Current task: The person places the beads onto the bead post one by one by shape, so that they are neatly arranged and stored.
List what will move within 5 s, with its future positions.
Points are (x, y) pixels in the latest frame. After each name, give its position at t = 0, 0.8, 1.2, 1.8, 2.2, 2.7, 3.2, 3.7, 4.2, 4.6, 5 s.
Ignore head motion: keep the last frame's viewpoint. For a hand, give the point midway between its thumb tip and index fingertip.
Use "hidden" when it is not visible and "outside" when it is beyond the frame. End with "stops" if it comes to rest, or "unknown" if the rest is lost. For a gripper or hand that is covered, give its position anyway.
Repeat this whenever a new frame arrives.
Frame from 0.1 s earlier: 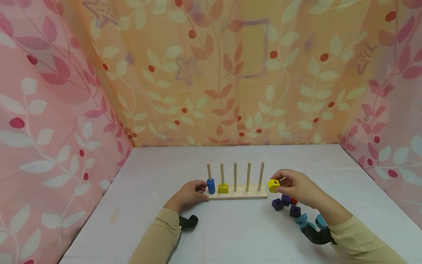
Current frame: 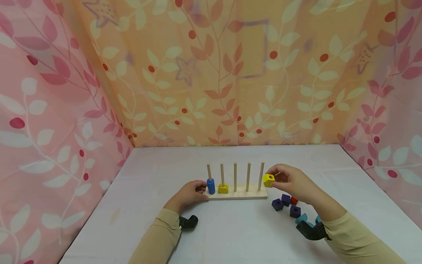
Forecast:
yellow hexagonal bead: (268, 180) (233, 159) (224, 157) (221, 161) (221, 165) (222, 172) (223, 180) stops
right hand: (267, 182) (231, 161) (223, 158) (220, 161) (223, 162) (224, 172) (224, 180) (225, 183) (229, 182) (238, 180) (254, 181)

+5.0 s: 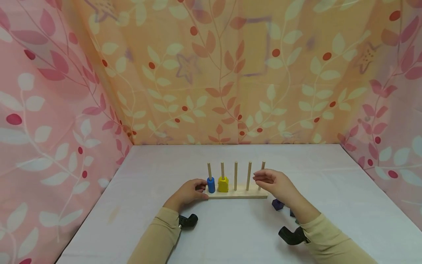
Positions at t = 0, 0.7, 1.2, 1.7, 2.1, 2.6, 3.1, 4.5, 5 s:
red hexagonal bead: (296, 197) (296, 197) (295, 198) (295, 198) (293, 194) (282, 164) (258, 149) (222, 157) (222, 161)
right hand: (255, 180) (285, 186) (292, 196) (294, 199) (294, 196) (282, 165) (259, 149) (220, 157) (221, 162)

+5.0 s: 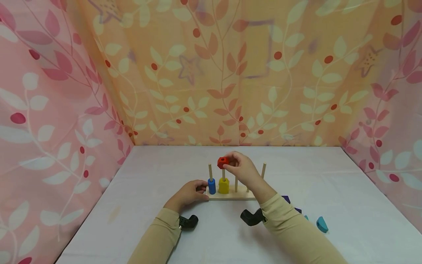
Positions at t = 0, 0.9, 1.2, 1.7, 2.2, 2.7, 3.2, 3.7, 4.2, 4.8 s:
red hexagonal bead: (223, 162) (223, 174) stops
purple pentagonal bead: (278, 206) (278, 206) (278, 206) (278, 206) (278, 206) (278, 206) (278, 206) (277, 210) (274, 214) (267, 211)
right hand: (222, 163) (226, 171) (225, 175) (226, 177) (233, 177) (254, 187) (272, 199) (275, 204) (274, 217) (267, 213)

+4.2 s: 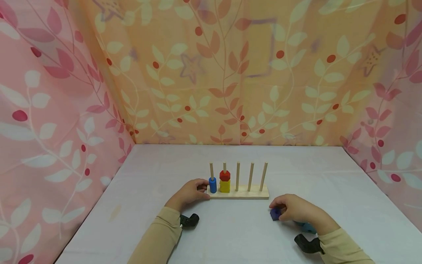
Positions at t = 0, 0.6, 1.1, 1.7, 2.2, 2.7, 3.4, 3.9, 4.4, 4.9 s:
purple pentagonal bead: (276, 213) (269, 211) (259, 182) (240, 157) (239, 158) (238, 163) (237, 173) (237, 180) (237, 185) (237, 188)
right hand: (275, 217) (268, 213) (258, 185) (239, 159) (238, 158) (239, 162) (239, 174) (239, 181) (239, 186) (239, 186)

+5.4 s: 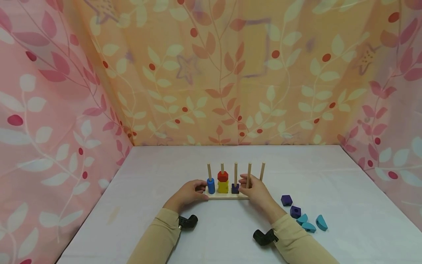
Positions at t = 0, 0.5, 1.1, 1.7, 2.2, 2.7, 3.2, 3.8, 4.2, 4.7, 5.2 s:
purple pentagonal bead: (286, 200) (286, 200) (286, 200) (285, 201) (281, 201) (277, 186) (278, 166) (250, 156) (241, 156) (236, 163) (236, 171)
right hand: (239, 184) (250, 185) (273, 190) (283, 200) (281, 203) (278, 187) (275, 164) (248, 158) (238, 158) (234, 163) (236, 169)

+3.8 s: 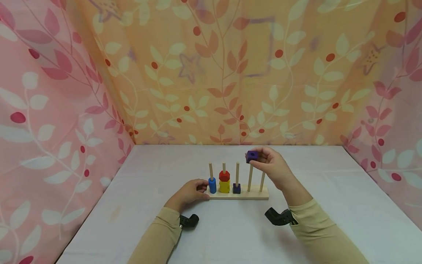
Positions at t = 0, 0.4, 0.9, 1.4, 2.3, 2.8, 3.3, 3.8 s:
purple pentagonal bead: (252, 156) (243, 156) (238, 163) (237, 171) (237, 183) stops
right hand: (250, 158) (241, 158) (236, 163) (238, 169) (238, 185) (241, 182) (251, 183) (274, 189)

